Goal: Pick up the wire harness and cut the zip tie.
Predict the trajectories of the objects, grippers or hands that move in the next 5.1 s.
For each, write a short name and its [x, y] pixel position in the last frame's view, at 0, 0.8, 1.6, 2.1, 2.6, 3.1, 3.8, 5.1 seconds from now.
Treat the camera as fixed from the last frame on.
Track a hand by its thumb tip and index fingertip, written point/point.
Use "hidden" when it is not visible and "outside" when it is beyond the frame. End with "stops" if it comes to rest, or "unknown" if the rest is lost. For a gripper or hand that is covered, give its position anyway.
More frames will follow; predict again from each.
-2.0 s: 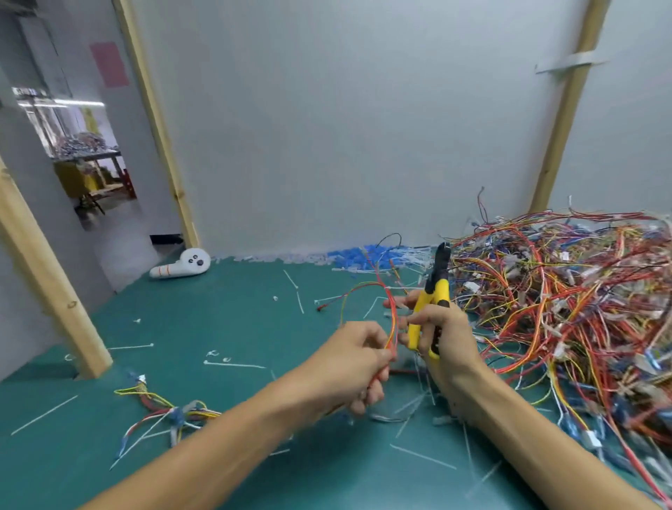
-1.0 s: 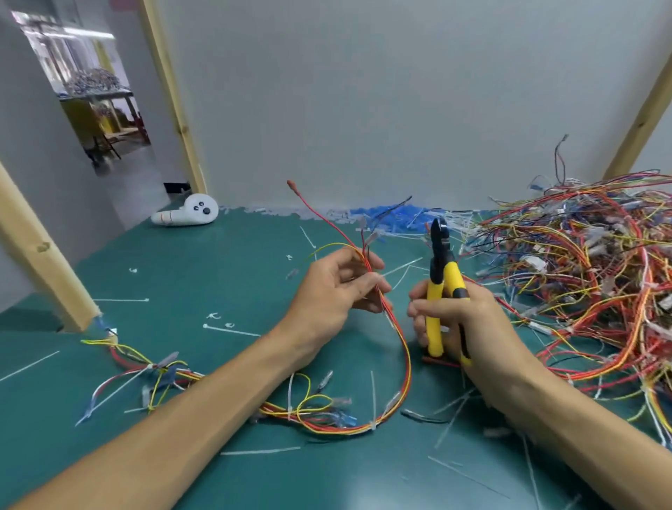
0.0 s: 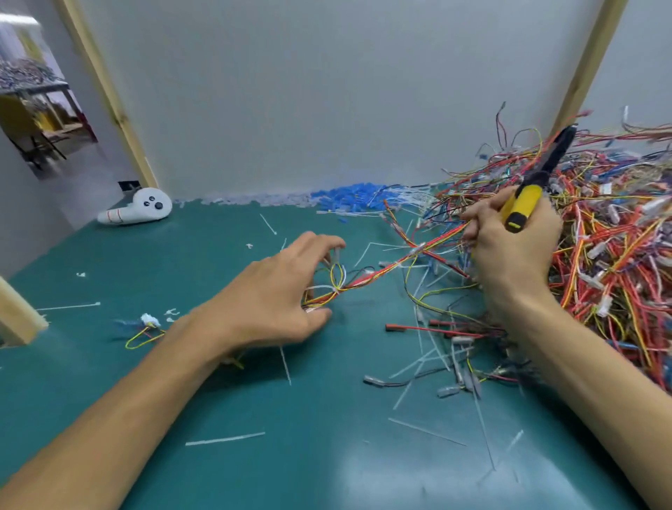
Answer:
yellow and black cutting pliers: [533, 189] [579, 179] [424, 246] [407, 256] [416, 246] [462, 211] [395, 263] [374, 272]
red and yellow wire harness: [362, 280] [383, 265] [333, 309] [310, 319] [305, 305] [305, 296] [325, 362] [318, 372]
left hand: [331, 312]/[347, 249] [280, 266]/[270, 259] [312, 272]/[317, 256] [280, 270]/[283, 248] [277, 267]/[267, 239] [282, 264]/[266, 241] [340, 258]/[361, 252] [318, 243]/[327, 215]
right hand: [487, 210]/[494, 201] [525, 201]/[534, 192] [417, 267]/[404, 260] [406, 280]/[395, 273] [410, 271]/[399, 262] [432, 233]/[430, 221] [386, 282]/[363, 258] [371, 301]/[376, 284]

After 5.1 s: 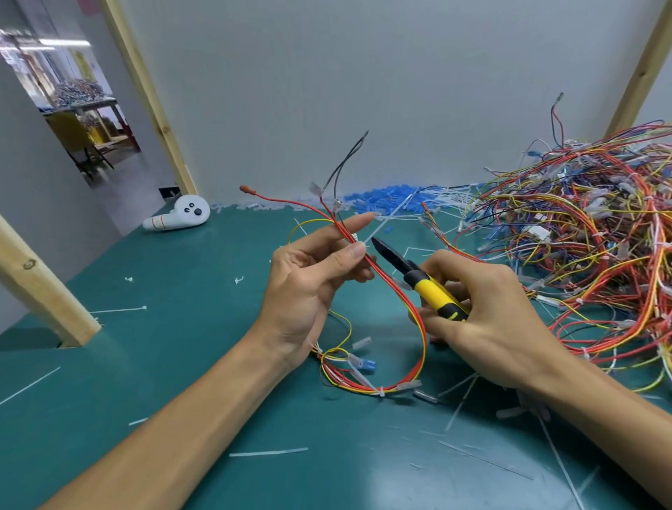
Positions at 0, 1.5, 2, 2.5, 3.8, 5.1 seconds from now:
yellow and black cutting pliers: [420, 282] [417, 286] [417, 282] [433, 260] [461, 243] [425, 292]
red and yellow wire harness: [362, 387] [370, 388] [367, 389] [357, 383] [398, 264] [400, 252]
left hand: [361, 251]/[370, 221] [372, 256]/[376, 224] [372, 252]/[374, 241] [359, 248]/[362, 240] [374, 279]/[374, 283] [365, 278]/[384, 245]
right hand: [418, 312]/[423, 294] [421, 332]/[437, 322] [430, 329]/[442, 319] [427, 310]/[422, 296] [442, 273]/[453, 272] [434, 311]/[423, 298]

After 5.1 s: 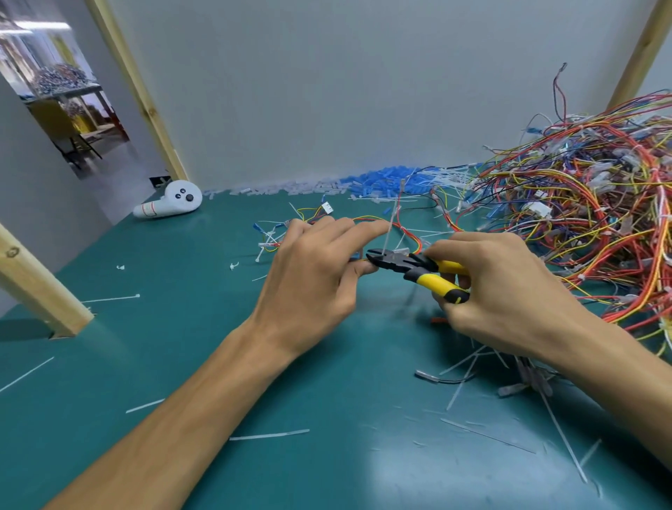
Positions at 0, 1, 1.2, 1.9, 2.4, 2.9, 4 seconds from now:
yellow and black cutting pliers: [425, 271] [447, 260] [449, 258] [473, 233] [488, 213] [431, 257] [444, 249]
red and yellow wire harness: [399, 231] [377, 211] [378, 207] [384, 210] [384, 223] [388, 226] [371, 213]
left hand: [364, 259]/[382, 224] [333, 213]/[309, 199] [331, 214]/[335, 210] [331, 215]/[329, 225] [339, 223]/[333, 233] [355, 238]/[350, 246] [337, 225]/[331, 220]
right hand: [435, 291]/[423, 278] [427, 293]/[453, 293] [431, 295]/[453, 290] [449, 276]/[460, 268] [459, 244]/[460, 230] [437, 288]/[426, 259] [443, 295]/[461, 290]

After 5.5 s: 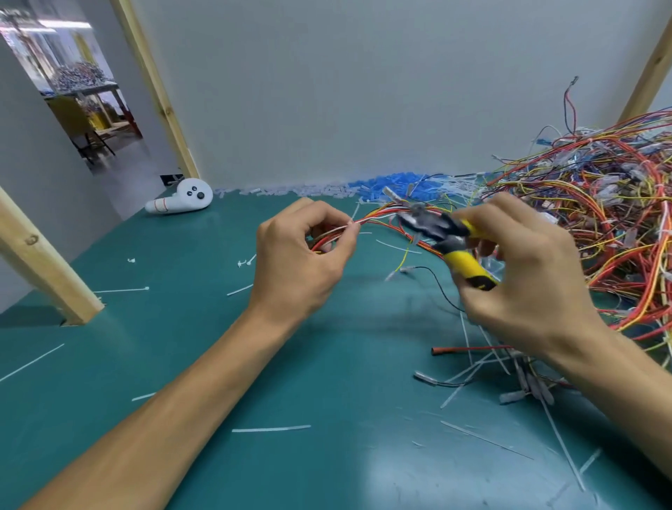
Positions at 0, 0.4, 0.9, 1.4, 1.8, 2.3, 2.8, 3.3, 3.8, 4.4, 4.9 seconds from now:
yellow and black cutting pliers: [457, 244] [435, 255] [434, 259] [441, 265] [439, 264] [435, 273] [437, 266] [437, 266] [436, 265] [440, 273] [464, 239]
red and yellow wire harness: [388, 213] [425, 215] [424, 215] [428, 226] [441, 217] [431, 216] [425, 219] [425, 219] [427, 222] [441, 233] [414, 224]
left hand: [352, 226]/[349, 233] [370, 245]/[372, 244] [366, 243]/[372, 243] [372, 246]/[373, 247] [370, 231]/[376, 229] [367, 224]/[372, 220] [365, 235]/[368, 239] [367, 238]/[368, 246] [371, 245]/[369, 252] [374, 246]/[373, 253] [378, 256]/[387, 215]
right hand: [456, 258]/[455, 230] [445, 276]/[445, 240] [458, 277]/[443, 237] [451, 279]/[452, 273] [430, 298]/[446, 295] [420, 330]/[422, 318] [441, 284]/[457, 286] [437, 285]/[454, 277] [438, 287]/[446, 272] [445, 296]/[466, 292] [441, 270]/[441, 229]

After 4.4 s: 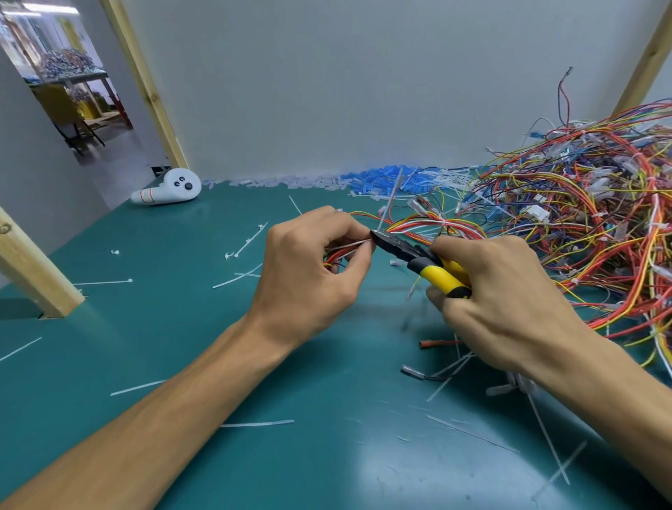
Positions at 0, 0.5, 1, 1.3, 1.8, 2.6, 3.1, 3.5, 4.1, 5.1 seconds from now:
yellow and black cutting pliers: [428, 266] [453, 231] [477, 215] [496, 205] [528, 220] [545, 209] [533, 213] [504, 216] [456, 254] [523, 221]
red and yellow wire harness: [430, 224] [402, 215] [402, 218] [412, 218] [424, 208] [412, 189] [426, 184] [390, 205] [346, 229] [354, 293]
left hand: [362, 237]/[361, 244] [366, 248]/[375, 206] [363, 241]/[336, 194] [366, 256]/[368, 240] [318, 202]/[339, 197] [286, 191]/[274, 184] [333, 210]/[338, 192] [320, 206]/[316, 191] [285, 194]/[290, 172] [308, 224]/[331, 186]
right hand: [434, 289]/[455, 284] [429, 262]/[429, 220] [445, 243]/[464, 246] [458, 228]/[468, 233] [490, 215]/[485, 217] [508, 199]/[483, 199] [497, 212]/[483, 210] [473, 237]/[461, 236] [441, 271]/[411, 251] [482, 229]/[484, 211]

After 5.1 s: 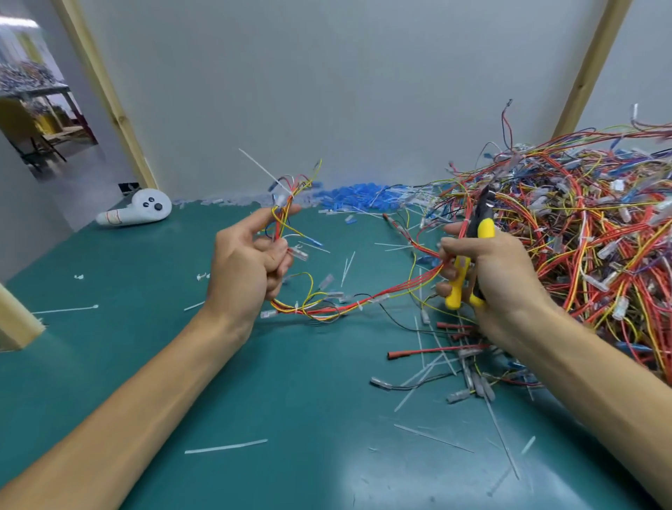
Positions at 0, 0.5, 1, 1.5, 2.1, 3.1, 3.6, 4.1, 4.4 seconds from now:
yellow and black cutting pliers: [476, 237] [474, 221] [455, 218] [498, 193] [398, 263] [394, 278] [391, 274] [382, 281] [388, 285]
red and yellow wire harness: [326, 309] [326, 315] [326, 323] [321, 320] [326, 324] [346, 328] [343, 376] [344, 379] [340, 388]
left hand: [279, 245]/[300, 208] [279, 235]/[292, 202] [274, 231]/[292, 205] [287, 240]/[299, 208] [323, 234]/[320, 237] [351, 276]/[353, 236] [347, 258]/[348, 251] [334, 256]/[329, 265] [334, 259]/[327, 272]
right hand: [441, 245]/[442, 228] [432, 236]/[455, 199] [422, 248]/[428, 216] [456, 200]/[462, 209] [372, 281]/[394, 285] [373, 298]/[408, 318] [378, 293]/[388, 291] [365, 302]/[385, 308] [367, 308]/[396, 327]

